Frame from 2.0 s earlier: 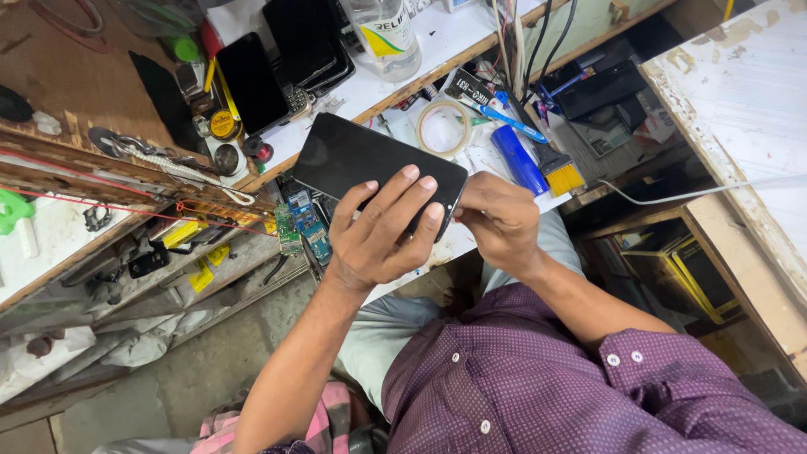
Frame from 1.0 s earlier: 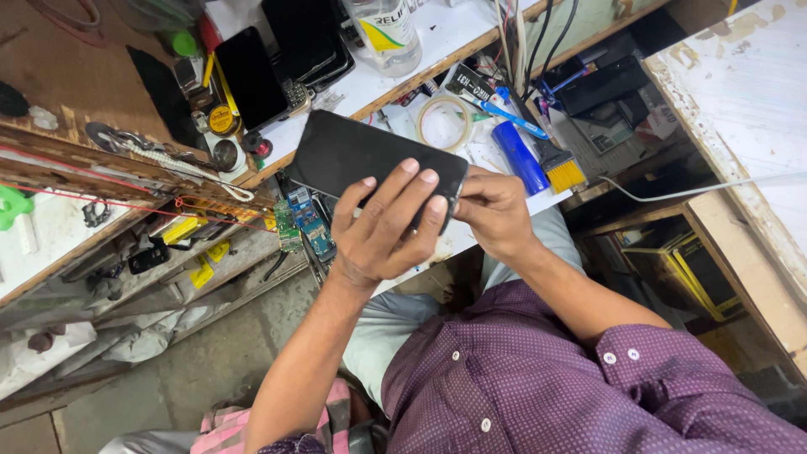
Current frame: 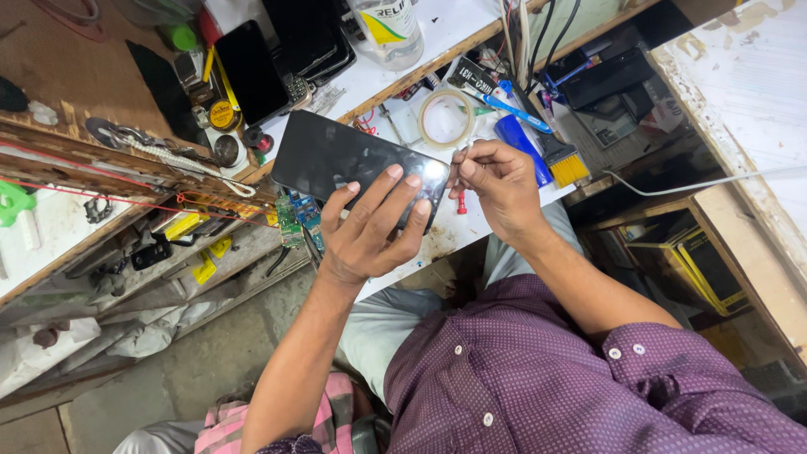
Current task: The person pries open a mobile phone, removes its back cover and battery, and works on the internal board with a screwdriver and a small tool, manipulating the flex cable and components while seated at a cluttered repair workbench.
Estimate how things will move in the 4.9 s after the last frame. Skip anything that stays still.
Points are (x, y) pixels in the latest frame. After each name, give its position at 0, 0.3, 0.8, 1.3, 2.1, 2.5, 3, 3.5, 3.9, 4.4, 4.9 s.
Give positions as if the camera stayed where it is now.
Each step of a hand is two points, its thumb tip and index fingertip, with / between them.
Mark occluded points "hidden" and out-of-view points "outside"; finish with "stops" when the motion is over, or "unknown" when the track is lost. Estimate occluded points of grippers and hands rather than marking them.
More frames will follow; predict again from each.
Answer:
opened black smartphone: (358, 170) (377, 205) (422, 187) (499, 136) outside outside outside outside outside outside (783, 8)
cotton swab: (464, 154) (469, 180) (515, 202) (549, 205) outside outside outside outside outside outside (745, 119)
left hand: (416, 197)/(422, 206) (427, 228)/(434, 235) (412, 183)/(394, 167) (479, 105)/(467, 84) outside outside outside outside unknown
right hand: (468, 165)/(462, 157) (472, 190)/(465, 183) (512, 174)/(510, 165) (553, 196)/(547, 186) outside outside outside outside outside outside (733, 139)/(735, 125)

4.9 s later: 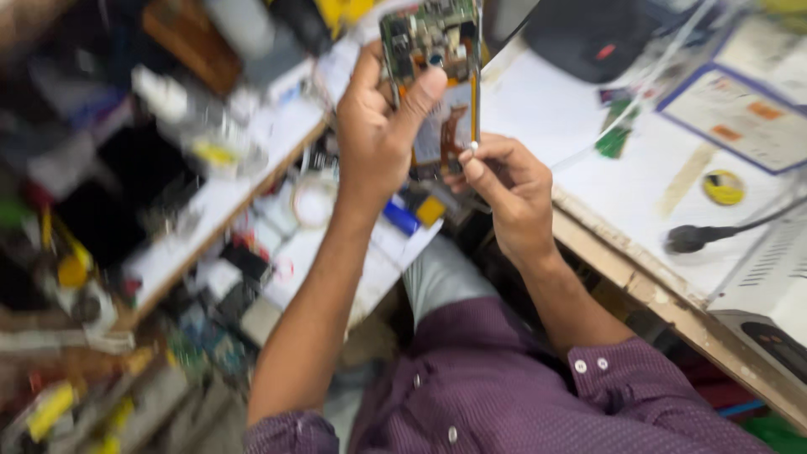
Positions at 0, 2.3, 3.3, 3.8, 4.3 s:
opened black smartphone: (438, 91) (349, 296) (311, 226) (338, 235) (313, 224)
cotton swab: (473, 151) hidden (341, 219) (353, 208) (342, 226)
left hand: (435, 79)/(421, 44) (340, 284)/(315, 267) (298, 235)/(286, 229) (342, 233)/(291, 219) (316, 239)/(287, 229)
right hand: (473, 166)/(470, 156) (307, 160)/(303, 156) (348, 222)/(345, 212) (354, 214)/(350, 210) (351, 231)/(345, 224)

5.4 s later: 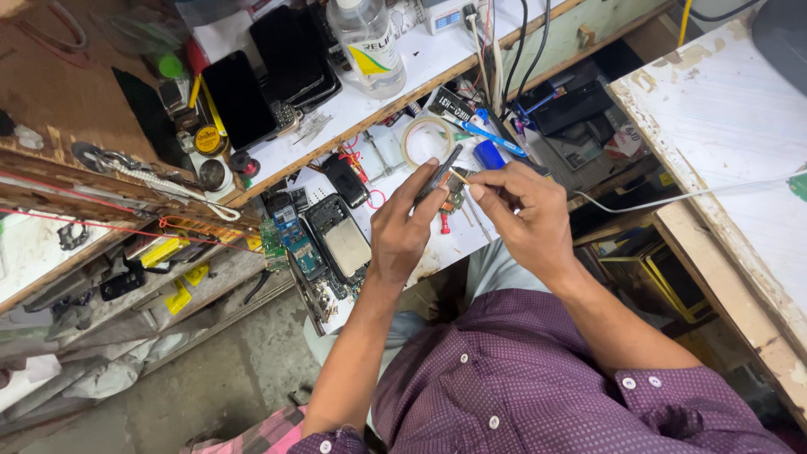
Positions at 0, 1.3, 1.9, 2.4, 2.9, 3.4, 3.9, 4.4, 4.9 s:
opened black smartphone: (438, 180) (445, 190) (460, 191) (457, 195) (468, 196) (496, 203) (502, 188) (478, 171) (473, 172)
cotton swab: (467, 182) (516, 208) (539, 203) (536, 211) (537, 218) hidden hidden hidden hidden
left hand: (430, 197)/(442, 183) (476, 227)/(470, 217) (486, 235)/(479, 223) (483, 235)/(468, 228) (493, 243)/(492, 226) (521, 301)/(532, 212) (533, 290)/(551, 201) (518, 264)/(523, 188) (508, 246)/(513, 188)
right hand: (474, 190)/(472, 179) (514, 212)/(518, 208) (543, 202)/(543, 198) (548, 204)/(543, 200) (537, 221)/(533, 222) (573, 268)/(581, 260) (567, 258)/(564, 251) (549, 238)/(558, 228) (536, 219)/(538, 218)

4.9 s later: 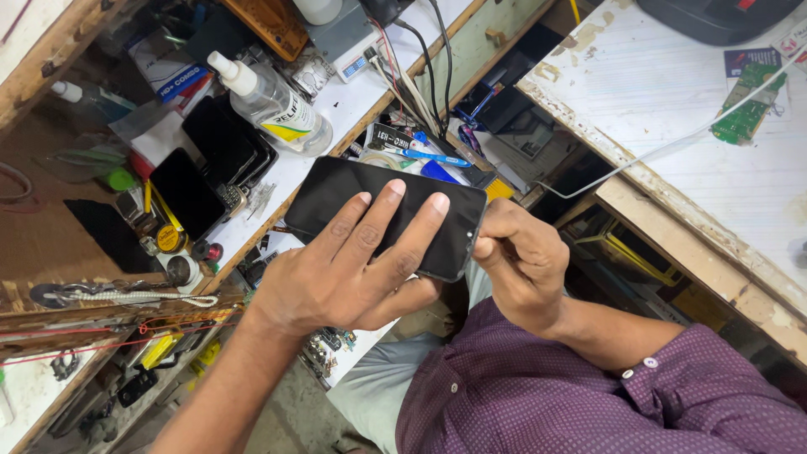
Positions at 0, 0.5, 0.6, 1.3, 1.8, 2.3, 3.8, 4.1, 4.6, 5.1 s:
opened black smartphone: (385, 218) (379, 231) (393, 247) (432, 290) (435, 291) (436, 289) (444, 296) (448, 297) stops
cotton swab: hidden (490, 192) (491, 191) (421, 228) (416, 240) (420, 228) (427, 239) (426, 242) (427, 250) (425, 252)
left hand: (439, 278)/(426, 222) (381, 237)/(371, 226) (387, 241)/(376, 233) (426, 278)/(418, 268) (429, 279)/(421, 269) (431, 279)/(423, 270) (441, 284)/(433, 275) (444, 285)/(436, 276) stops
right hand: (468, 239)/(470, 237) (495, 196)/(492, 177) (476, 204)/(471, 180) (423, 231)/(420, 207) (418, 242)/(418, 226) (422, 234)/(416, 213) (429, 246)/(418, 225) (426, 249)/(417, 227) (425, 245)/(421, 235) (426, 247)/(420, 241)

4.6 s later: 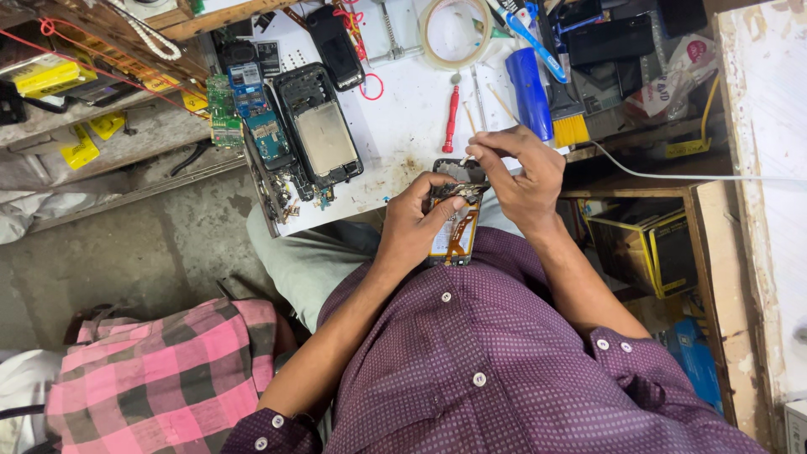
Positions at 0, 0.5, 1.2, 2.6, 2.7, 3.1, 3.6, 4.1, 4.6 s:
opened black smartphone: (455, 212) (456, 214) (453, 213) (459, 208) (460, 207) (507, 185) outside outside outside
cotton swab: (477, 154) (476, 154) (469, 159) (512, 177) (513, 177) (564, 158) outside hidden hidden
left hand: (460, 201)/(455, 189) (460, 200)/(455, 188) (459, 199)/(453, 185) (460, 199)/(453, 173) (462, 198)/(454, 170) (512, 164)/(514, 135) outside outside outside
right hand: (476, 147)/(484, 134) (477, 150)/(481, 140) (473, 155)/(482, 151) (484, 191)/(489, 164) (482, 190)/(488, 166) (540, 162)/(548, 145) outside outside outside

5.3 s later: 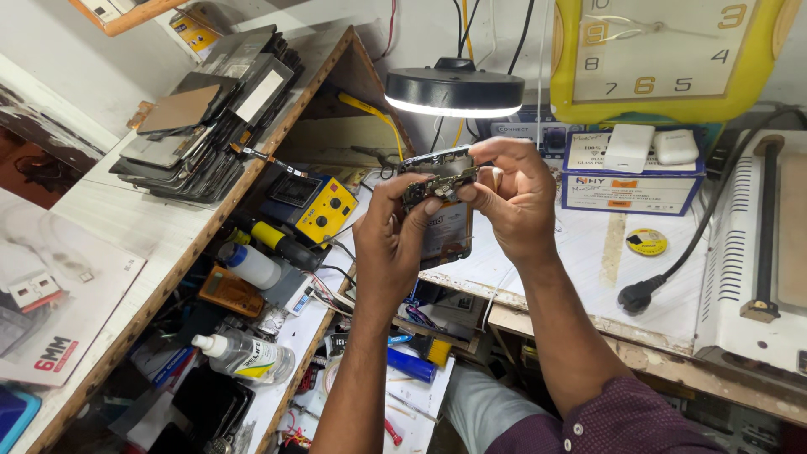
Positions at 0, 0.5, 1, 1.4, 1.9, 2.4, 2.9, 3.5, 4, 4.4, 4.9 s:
opened black smartphone: (440, 206) (437, 210) (440, 216) (441, 222) (444, 231) (448, 237) (453, 244) (452, 241) (455, 241) (457, 246) (412, 311)
cotton swab: (489, 170) (538, 189) (530, 175) (492, 182) (481, 197) (476, 198) (478, 205) (478, 203) (478, 202) (477, 201) hidden
left hand: (435, 202)/(426, 181) (431, 204)/(421, 186) (437, 212)/(425, 193) (439, 217)/(428, 199) (441, 225)/(433, 206) (447, 231)/(438, 212) (455, 234)/(446, 214) (451, 232)/(446, 211) (452, 231)/(445, 212) (455, 234)/(448, 215) (402, 296)/(394, 278)
right hand: (461, 190)/(482, 148) (566, 167)/(544, 167) (530, 172)/(536, 168) (497, 183)/(508, 172) (477, 187)/(488, 177) (481, 201)/(498, 188) (485, 205)/(506, 199) (486, 200)/(510, 197) (481, 202)/(513, 196) (481, 202)/(508, 199) (412, 261)/(422, 255)

